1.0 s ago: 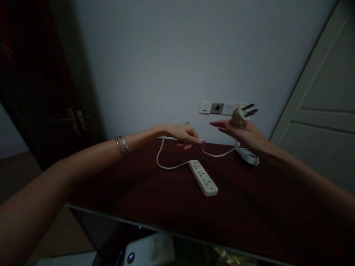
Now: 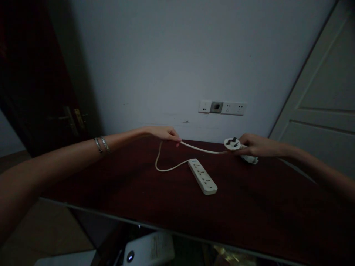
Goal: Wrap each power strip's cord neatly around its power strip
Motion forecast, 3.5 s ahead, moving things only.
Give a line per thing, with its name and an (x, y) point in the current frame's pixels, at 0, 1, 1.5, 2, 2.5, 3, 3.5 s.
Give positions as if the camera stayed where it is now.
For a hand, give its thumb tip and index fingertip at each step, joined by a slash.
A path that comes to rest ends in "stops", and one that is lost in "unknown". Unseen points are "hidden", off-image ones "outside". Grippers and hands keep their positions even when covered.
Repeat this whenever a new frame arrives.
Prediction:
white Philips power strip with cord: (202, 177) (203, 176) (200, 175) (202, 176) (202, 177) (192, 162) (181, 137)
left hand: (181, 142)/(176, 149) (181, 149)/(180, 148) (177, 145)/(179, 144) (192, 160)/(190, 154) (207, 168)/(190, 154) (200, 155)/(188, 146) (182, 128)/(191, 127)
right hand: (232, 155)/(239, 160) (230, 154)/(229, 160) (220, 146)/(221, 151) (215, 132)/(211, 134) (211, 129)/(208, 131) (220, 126)/(217, 127) (223, 128)/(224, 134)

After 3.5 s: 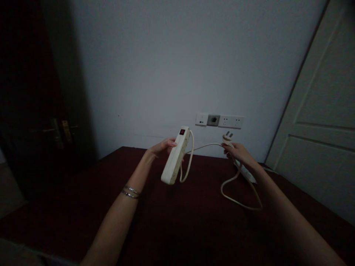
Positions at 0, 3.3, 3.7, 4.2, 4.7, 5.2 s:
white Philips power strip with cord: (176, 155) (132, 100) (181, 142) (193, 156) (190, 154) (190, 155)
left hand: (176, 147)/(186, 144) (137, 97)/(120, 91) (191, 134)/(177, 122) (201, 148)/(185, 136) (195, 147)/(182, 138) (191, 144)/(182, 139)
right hand: (222, 145)/(223, 151) (273, 121)/(274, 118) (220, 138)/(226, 140) (204, 146)/(198, 149) (200, 152)/(195, 154) (195, 158)/(192, 159)

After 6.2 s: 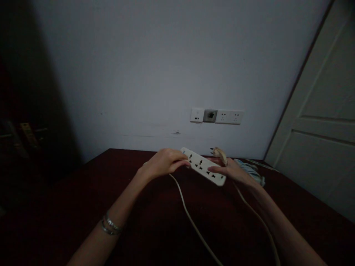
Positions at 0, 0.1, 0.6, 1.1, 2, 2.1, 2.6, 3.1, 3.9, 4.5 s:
white Philips power strip with cord: (203, 166) (198, 176) (197, 185) (198, 160) (206, 184) (206, 191) (193, 198) (195, 162) (195, 156) (193, 156)
left hand: (188, 164)/(191, 167) (186, 161)/(189, 164) (178, 153)/(180, 155) unknown
right hand: (210, 171)/(206, 161) (209, 178)/(202, 168) (214, 187)/(205, 177) (209, 165)/(203, 156) (215, 183)/(207, 174) (217, 190)/(206, 179) (213, 194)/(197, 182) (209, 166)/(199, 158) (203, 161)/(201, 152) (202, 162)/(200, 152)

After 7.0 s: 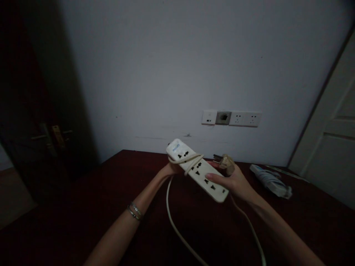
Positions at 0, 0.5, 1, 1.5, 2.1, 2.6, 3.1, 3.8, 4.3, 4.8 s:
white Philips power strip with cord: (197, 169) (206, 156) (204, 155) (204, 156) (201, 157) (208, 157) (231, 153) (211, 197) (210, 167) (227, 154)
left hand: (194, 165)/(196, 162) (199, 154)/(197, 168) (198, 152)/(197, 160) (196, 153)/(195, 158) (191, 149)/(191, 152) (197, 155)/(194, 165) (208, 179)/(203, 180) (198, 165)/(201, 168) (199, 164)/(201, 160) (213, 179)/(211, 175)
right hand: (207, 175)/(204, 164) (212, 162)/(213, 154) (211, 163)/(211, 154) (209, 165)/(208, 156) (207, 167)/(205, 159) (215, 164)/(215, 157) (236, 157)/(239, 153) (226, 202)/(212, 186) (222, 170)/(215, 162) (233, 156)/(234, 153)

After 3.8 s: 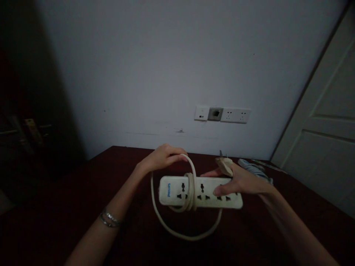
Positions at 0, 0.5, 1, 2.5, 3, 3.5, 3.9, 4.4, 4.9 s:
white Philips power strip with cord: (200, 192) (201, 163) (217, 150) (203, 186) (185, 150) (184, 144) (187, 148) (189, 157) (191, 165)
left hand: (188, 160)/(191, 163) (190, 160)/(192, 156) (203, 174)/(202, 170) (193, 181)/(202, 172) (179, 145)/(183, 143) (175, 138)/(182, 136) (180, 142)/(184, 138) (183, 152)/(188, 145) (184, 161)/(191, 152)
right hand: (214, 196)/(202, 181) (211, 166)/(205, 158) (223, 151)/(224, 149) (208, 164)/(204, 170) (236, 164)/(229, 166) (199, 202)/(202, 216) (188, 200)/(195, 209) (187, 200)/(192, 209) (187, 203)/(196, 214)

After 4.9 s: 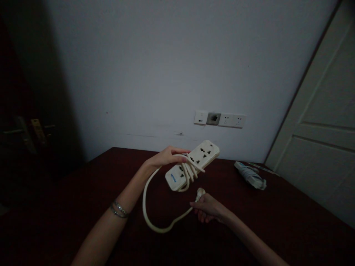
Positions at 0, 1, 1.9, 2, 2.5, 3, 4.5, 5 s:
white Philips power strip with cord: (192, 166) (191, 184) (197, 150) (204, 143) (239, 87) (258, 110) (172, 235) (220, 159)
left hand: (187, 161)/(192, 154) (186, 174)/(189, 173) (184, 162)/(188, 161) (191, 163)/(192, 162) (204, 150)/(207, 152) (187, 169)/(180, 178) (176, 135)/(169, 139) (193, 195)/(188, 198)
right hand: (188, 202)/(196, 213) (200, 166)/(200, 169) (215, 149)/(211, 154) (224, 145)/(219, 149) (260, 89)/(261, 97) (266, 106)/(278, 103) (211, 254)/(213, 225) (268, 161)/(260, 165)

